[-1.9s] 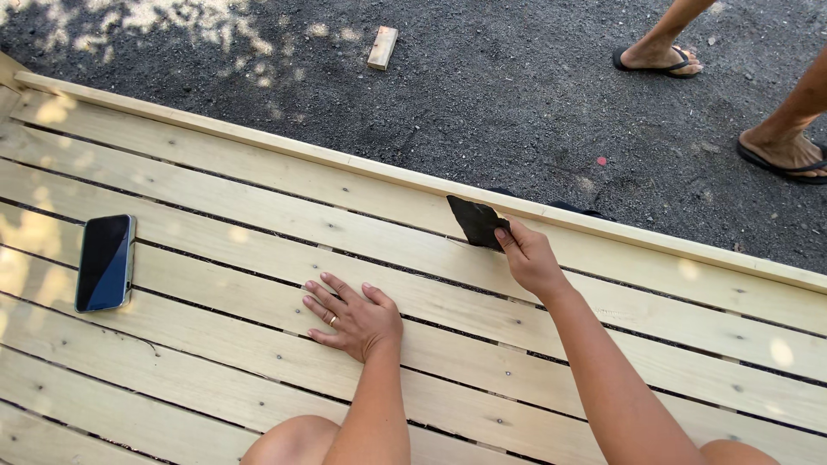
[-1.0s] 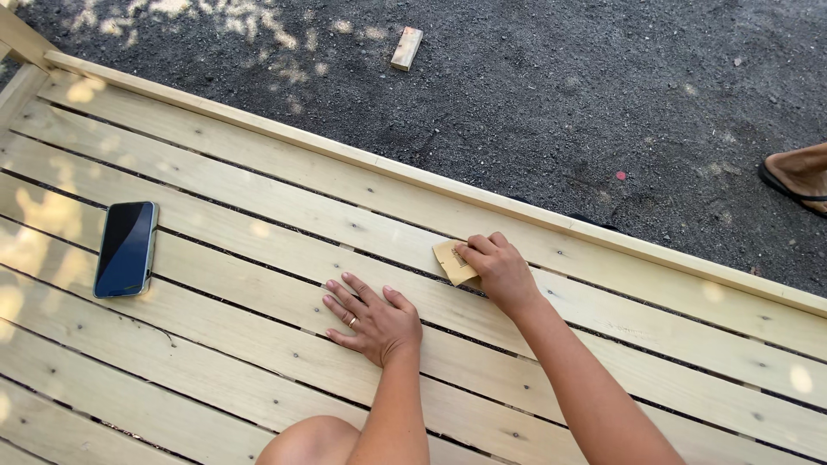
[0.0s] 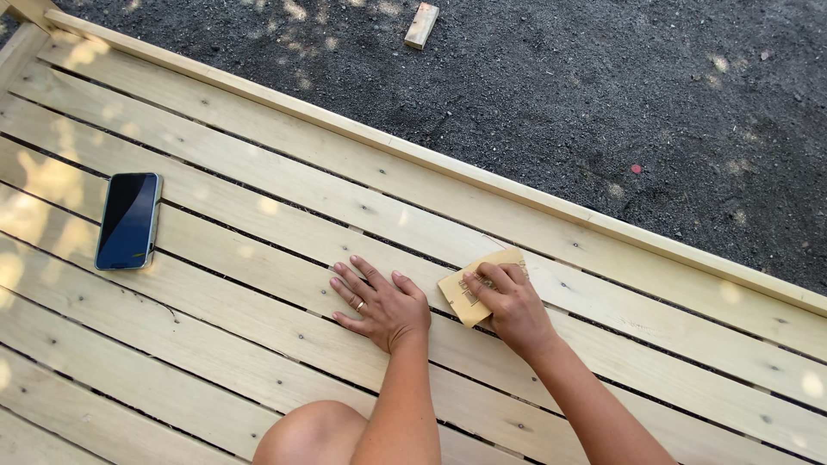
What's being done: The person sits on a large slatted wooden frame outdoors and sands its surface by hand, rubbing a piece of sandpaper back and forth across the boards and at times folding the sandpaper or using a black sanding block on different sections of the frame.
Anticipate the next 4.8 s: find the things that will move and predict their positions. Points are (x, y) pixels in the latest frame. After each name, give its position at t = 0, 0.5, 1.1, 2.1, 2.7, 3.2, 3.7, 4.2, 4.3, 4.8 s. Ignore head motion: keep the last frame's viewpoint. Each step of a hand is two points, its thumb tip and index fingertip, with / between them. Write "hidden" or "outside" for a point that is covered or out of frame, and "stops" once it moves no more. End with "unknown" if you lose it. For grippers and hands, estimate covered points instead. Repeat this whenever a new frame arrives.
black and tan sandpaper piece: (479, 285) (501, 273) (494, 287) (791, 286) (665, 241) (495, 257) (506, 249) (478, 283) (455, 283) (430, 260)
left hand: (394, 277)/(351, 258) (396, 277)/(351, 257) (387, 274)/(344, 256) (703, 272)/(693, 276) (571, 228)/(563, 236) (378, 268)/(339, 244) (386, 270)/(346, 244) stops
right hand: (482, 303)/(465, 276) (504, 273)/(494, 253) (514, 302)/(494, 275) (808, 296)/(784, 282) (632, 258)/(631, 241) (496, 265)/(491, 249) (501, 263)/(505, 270) (493, 291)/(476, 271) (478, 286)/(461, 266) (459, 273)/(444, 253)

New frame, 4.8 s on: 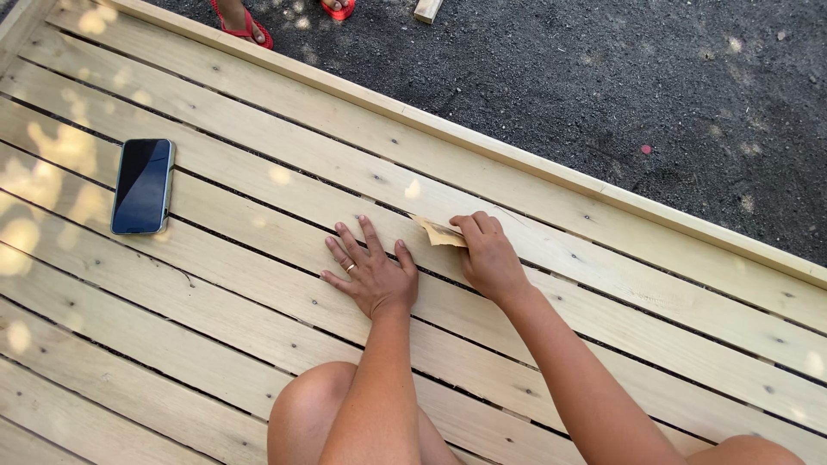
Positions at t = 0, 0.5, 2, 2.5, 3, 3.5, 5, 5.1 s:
black and tan sandpaper piece: (441, 232) (433, 241) (431, 239) (422, 234) (412, 232) (446, 249) (449, 248) (431, 242)
right hand: (469, 246)/(454, 226) (461, 252)/(445, 235) (459, 252)/(445, 235) (451, 248)/(435, 232) (442, 245)/(430, 230) (476, 262)/(462, 242) (479, 262)/(468, 248) (461, 254)/(452, 245)

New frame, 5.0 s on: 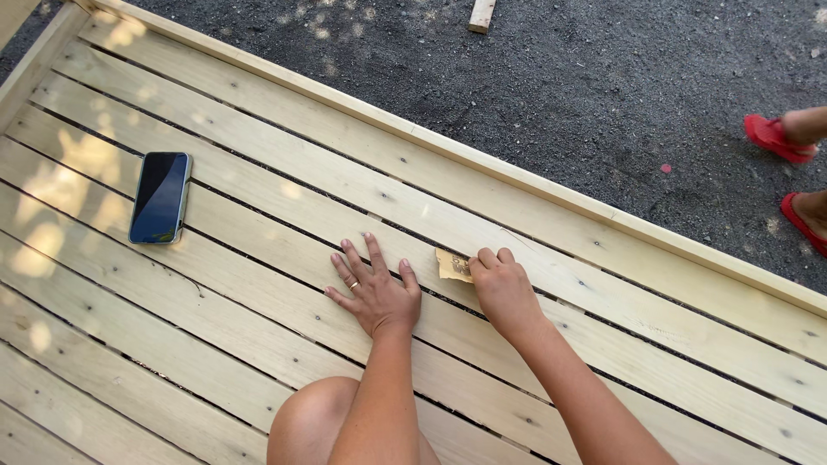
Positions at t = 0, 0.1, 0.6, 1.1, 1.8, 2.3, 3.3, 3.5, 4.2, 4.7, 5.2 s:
black and tan sandpaper piece: (455, 266) (438, 259) (476, 276) (514, 301) (500, 292) (522, 297) (437, 281) (390, 262) (432, 275) (444, 278) (444, 270)
left hand: (403, 265)/(365, 236) (403, 263)/(364, 234) (402, 262)/(363, 233) (400, 261)/(362, 231) (400, 262)/(362, 231) (402, 262)/(365, 232) (414, 279)/(369, 235) (414, 266)/(369, 232) (413, 279)/(371, 239) (408, 268)/(369, 233) (404, 263)/(367, 234)
right hand: (485, 282)/(474, 267) (467, 273)/(458, 263) (506, 291)/(492, 272) (550, 316)/(539, 297) (539, 302)/(527, 287) (553, 309)/(539, 290) (476, 288)/(462, 261) (433, 268)/(423, 238) (471, 287)/(456, 257) (482, 289)/(467, 260) (478, 284)/(465, 258)

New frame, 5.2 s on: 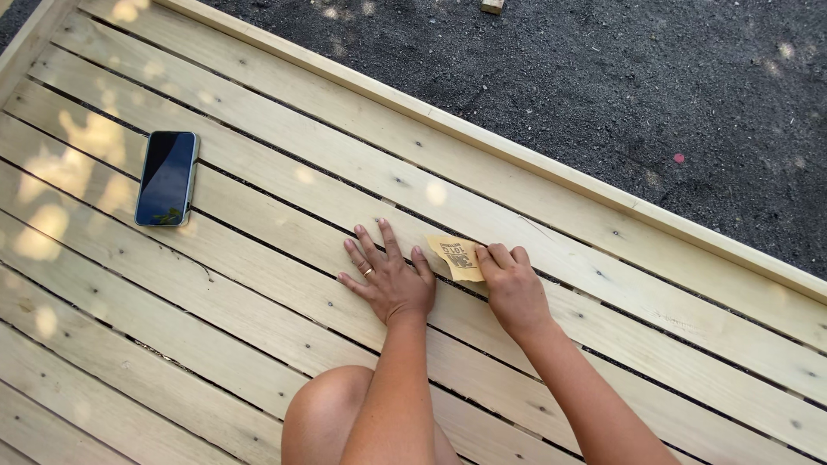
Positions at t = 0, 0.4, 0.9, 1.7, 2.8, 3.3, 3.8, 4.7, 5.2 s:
black and tan sandpaper piece: (456, 257) (418, 239) (403, 228) (531, 238) (568, 234) (561, 234) stops
left hand: (415, 249)/(377, 220) (413, 249)/(376, 220) (413, 249)/(376, 220) (409, 249)/(374, 218) (494, 221)/(488, 206) (494, 204)/(488, 202) (480, 188)/(474, 185) (487, 211)/(486, 206) (490, 214)/(494, 205)
right hand: (491, 273)/(478, 246) (459, 258)/(450, 231) (436, 250)/(434, 227) (537, 272)/(547, 231) (554, 265)/(586, 238) (543, 263)/(579, 234) stops

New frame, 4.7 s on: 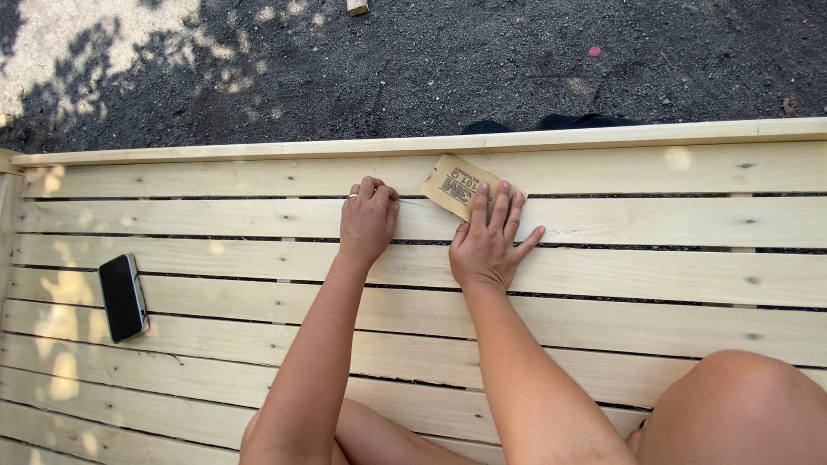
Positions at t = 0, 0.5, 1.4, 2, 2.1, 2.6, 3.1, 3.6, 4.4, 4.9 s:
black and tan sandpaper piece: (469, 191) (469, 190) (470, 192) (530, 204) (527, 204) stops
left hand: (396, 202)/(393, 198) (399, 204)/(399, 194) (412, 222)/(393, 202) (411, 220)/(395, 198) (410, 221)/(394, 196) (398, 203)/(395, 194) (392, 194)/(385, 191) (397, 197)/(382, 194) (392, 193)/(382, 193) (391, 193)/(379, 195)
right hand: (468, 225)/(484, 183) (468, 225)/(485, 183) (470, 229)/(482, 196) (521, 237)/(531, 199) (521, 237)/(531, 199) (517, 235)/(527, 196) stops

